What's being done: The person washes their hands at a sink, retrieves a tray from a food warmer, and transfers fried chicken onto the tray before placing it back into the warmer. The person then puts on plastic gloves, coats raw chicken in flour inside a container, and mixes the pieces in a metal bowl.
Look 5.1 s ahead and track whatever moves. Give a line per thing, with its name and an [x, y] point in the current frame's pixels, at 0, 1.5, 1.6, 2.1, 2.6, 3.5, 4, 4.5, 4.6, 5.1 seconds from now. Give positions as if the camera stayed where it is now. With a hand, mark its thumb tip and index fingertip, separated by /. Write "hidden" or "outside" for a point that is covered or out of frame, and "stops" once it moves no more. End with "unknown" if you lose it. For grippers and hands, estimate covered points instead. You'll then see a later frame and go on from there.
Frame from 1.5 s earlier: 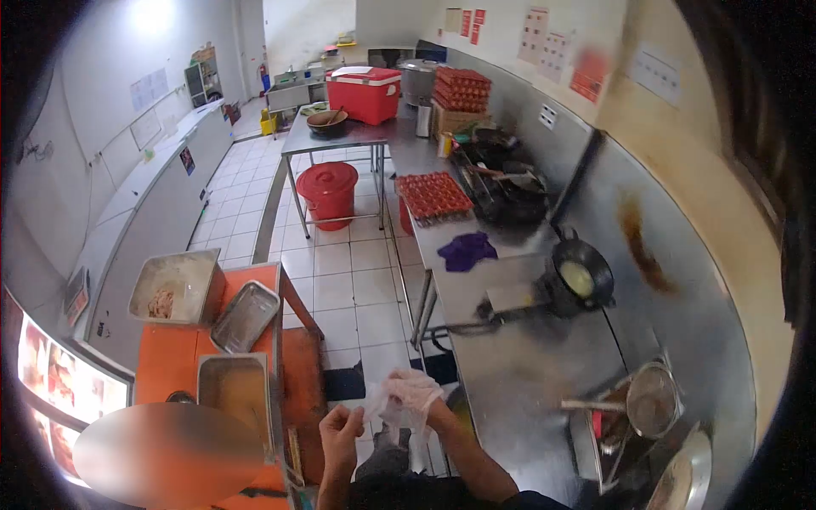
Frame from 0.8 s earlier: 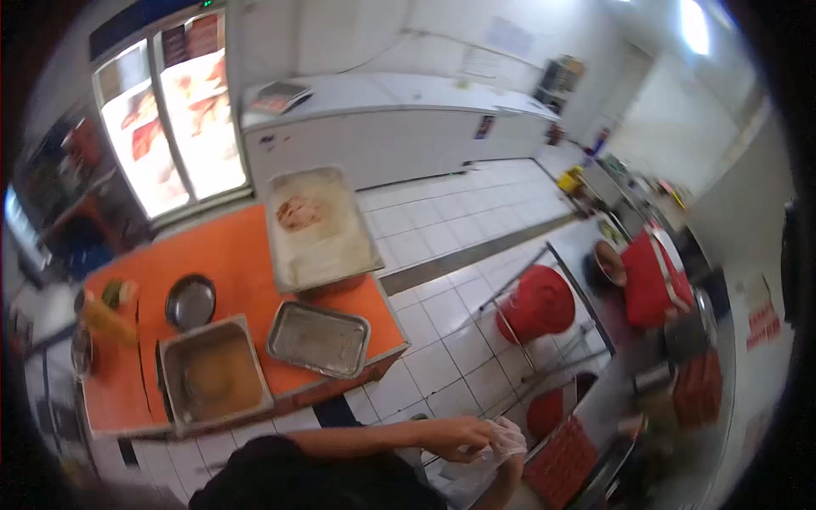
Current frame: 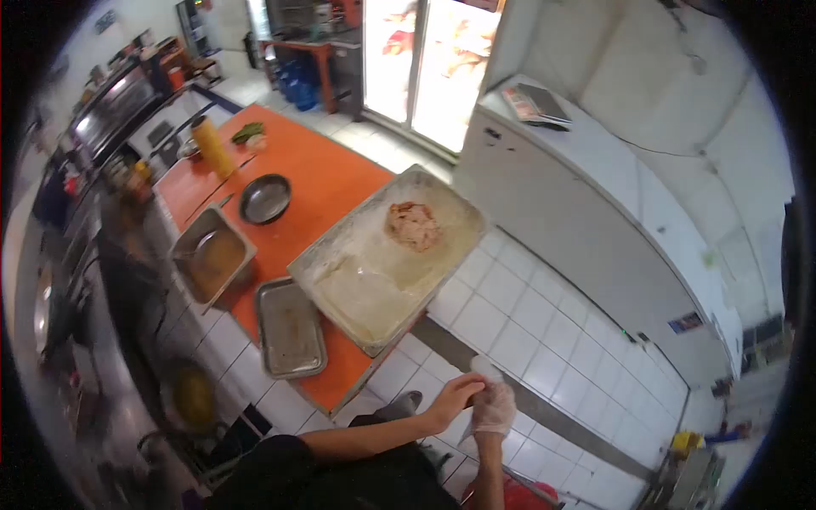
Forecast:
left hand: [482, 382]/[491, 380] [524, 154]/[520, 149] [528, 143]/[519, 135] [484, 127]/[481, 123] [488, 131]/[472, 130] [464, 155]/[434, 158] [430, 213]/[408, 218] [435, 241]/[401, 244] [439, 242]/[405, 253] [469, 220]/[433, 239]
right hand: [480, 388]/[486, 383] [536, 168]/[532, 169] [532, 160]/[529, 160] [514, 136]/[511, 135] [517, 129]/[513, 129] [494, 170]/[486, 172] [480, 204]/[474, 210] [459, 191]/[446, 191] [452, 194]/[436, 194] [454, 194]/[453, 199]

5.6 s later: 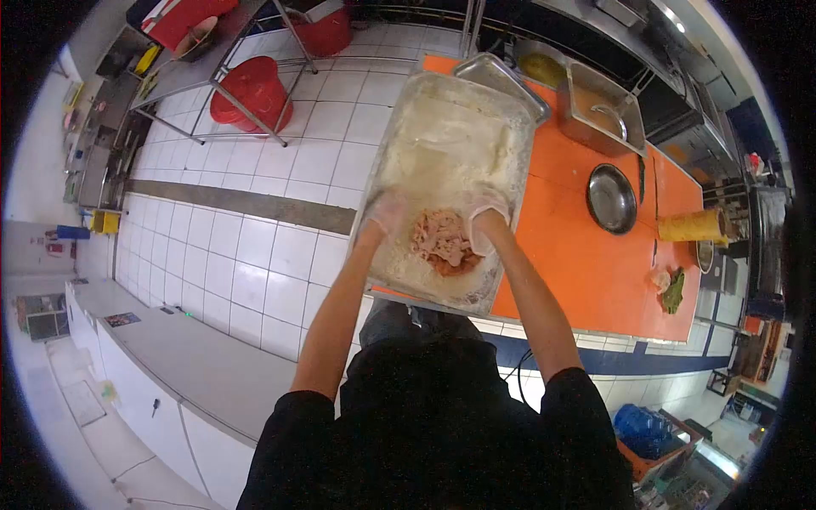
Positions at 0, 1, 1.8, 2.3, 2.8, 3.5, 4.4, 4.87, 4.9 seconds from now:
raw chicken pieces: [444, 241] [439, 242] [431, 248] [442, 231] [432, 259] [447, 238] [471, 189] [446, 204] [444, 202]
left hand: [404, 198]/[406, 191] [422, 258]/[421, 237] [418, 267]/[417, 220] [439, 245]/[443, 209] [410, 258]/[421, 222] [434, 245]/[450, 208] [462, 218]/[472, 161] [435, 220]/[440, 176] [433, 219]/[438, 174]
right hand: [458, 208]/[464, 197] [447, 259]/[453, 234] [442, 253]/[448, 216] [444, 249]/[453, 224] [457, 266]/[463, 227] [449, 254]/[469, 215] [461, 212]/[493, 170] [441, 223]/[467, 184] [442, 221]/[467, 178]

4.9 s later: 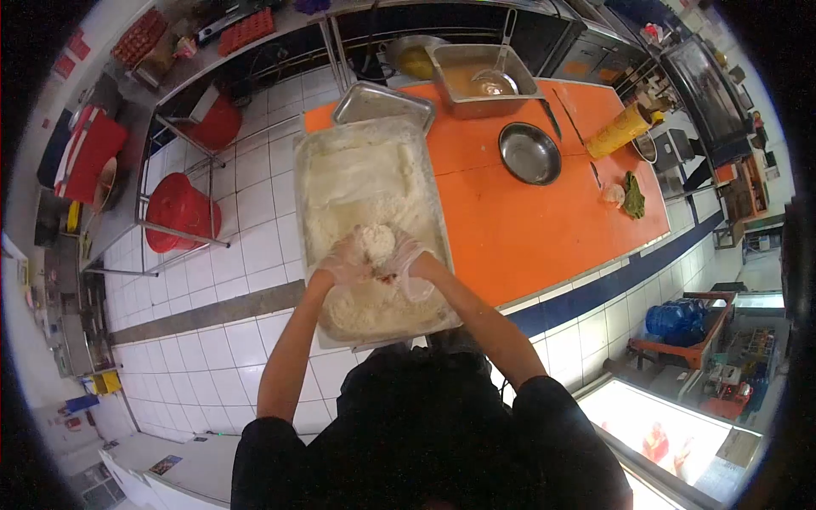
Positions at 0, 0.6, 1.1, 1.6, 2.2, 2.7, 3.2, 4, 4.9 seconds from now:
raw chicken pieces: [376, 244] [528, 130] [523, 158] [527, 156] [527, 156] [527, 156] [527, 156] [527, 156] [505, 256]
round metal bowl: [529, 153] [529, 153] [529, 153] [529, 153] [529, 153] [529, 153] [529, 153] [529, 153] [506, 254]
left hand: [370, 268]/[356, 226] [574, 135]/[572, 109] [524, 156]/[526, 139] [382, 268]/[373, 258] [381, 306]/[377, 301] [517, 242]/[512, 232] [524, 190]/[520, 176] [369, 277]/[367, 264] [507, 273]/[509, 264]
right hand: [378, 266]/[379, 220] [539, 145]/[538, 113] [543, 153]/[541, 137] [537, 171]/[535, 160] [518, 264]/[507, 247] [534, 232]/[519, 227] [600, 162]/[599, 165] [557, 176]/[571, 171] [507, 290]/[504, 285]

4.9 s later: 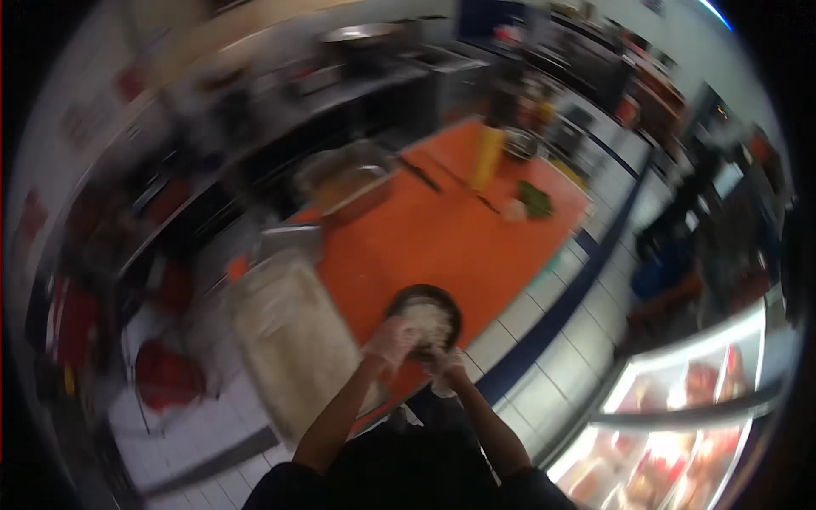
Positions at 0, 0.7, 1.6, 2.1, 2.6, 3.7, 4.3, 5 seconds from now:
raw chicken pieces: [426, 323] [409, 279] [356, 177] [369, 179] [368, 194] [357, 189] [369, 198] [443, 274]
round metal bowl: [423, 321] [408, 275] [355, 172] [364, 173] [362, 189] [364, 178] [366, 185] [438, 265]
deep steel pan of yellowish liquid: [347, 178] [347, 178] [338, 188] [352, 201] [349, 202] [358, 197] stops
left hand: [412, 338]/[412, 330] [379, 276]/[368, 276] [337, 205]/[337, 210] [368, 223]/[366, 226] [370, 224]/[369, 227] [352, 241]/[350, 243] [356, 269]/[358, 272] [371, 291]/[371, 293]
right hand: [430, 351]/[429, 348] [430, 286]/[429, 276] [377, 169]/[375, 164] [389, 159]/[383, 154] [377, 168]/[370, 155] [388, 176]/[386, 173] [394, 188]/[392, 182] [465, 256]/[460, 250]

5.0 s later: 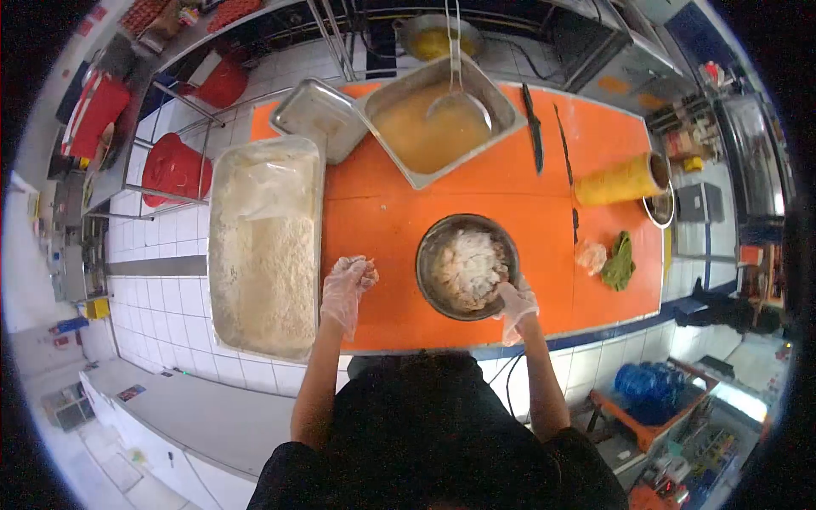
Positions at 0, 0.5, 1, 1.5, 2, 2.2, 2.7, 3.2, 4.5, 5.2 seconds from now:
raw chicken pieces: [469, 268] [438, 287] [424, 294] [419, 287] [410, 301] [416, 292] [427, 294] [421, 289] [435, 276] [435, 270]
round metal bowl: [468, 266] [423, 313] stops
left hand: [365, 262]/[365, 262] [394, 277]/[391, 263] [269, 335]/[272, 324] [243, 356]/[244, 345] [226, 355]/[228, 344] [226, 353]/[228, 343] [230, 343]/[232, 333] [230, 339]/[233, 329] [240, 337]/[240, 324] [232, 334]/[234, 324]
right hand: [501, 284]/[503, 268] [459, 289]/[472, 263] [436, 317]/[424, 280] [428, 314]/[424, 303] [414, 321]/[416, 293] [433, 306]/[430, 285] [435, 305]/[447, 278] [441, 293]/[451, 273] [429, 295]/[427, 266] [446, 273]/[441, 252]

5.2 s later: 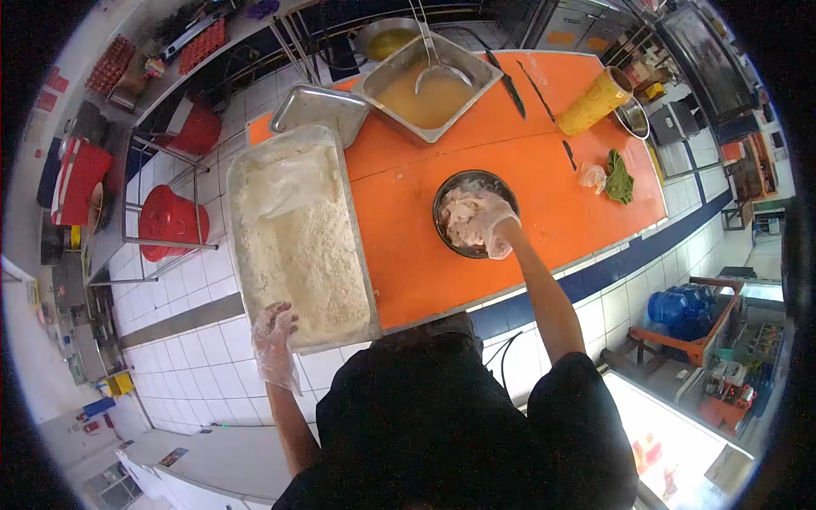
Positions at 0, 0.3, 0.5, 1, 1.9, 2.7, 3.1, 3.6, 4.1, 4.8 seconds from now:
raw chicken pieces: [464, 218] [463, 213] [471, 219] [470, 222] [471, 222] [467, 218] [483, 221] [475, 211] stops
left hand: [285, 313]/[284, 305] [289, 308]/[286, 299] [275, 313]/[273, 304] [279, 311]/[277, 303] [280, 307]/[275, 299] [274, 318]/[267, 308] stops
right hand: [474, 217]/[464, 199] [480, 215]/[478, 198] [495, 233]/[487, 222] [478, 217]/[482, 196] [484, 229]/[485, 223] [477, 215]/[476, 210] [502, 210]/[494, 197] [486, 223]/[485, 199] [496, 217]/[495, 201] [489, 218]/[488, 199]

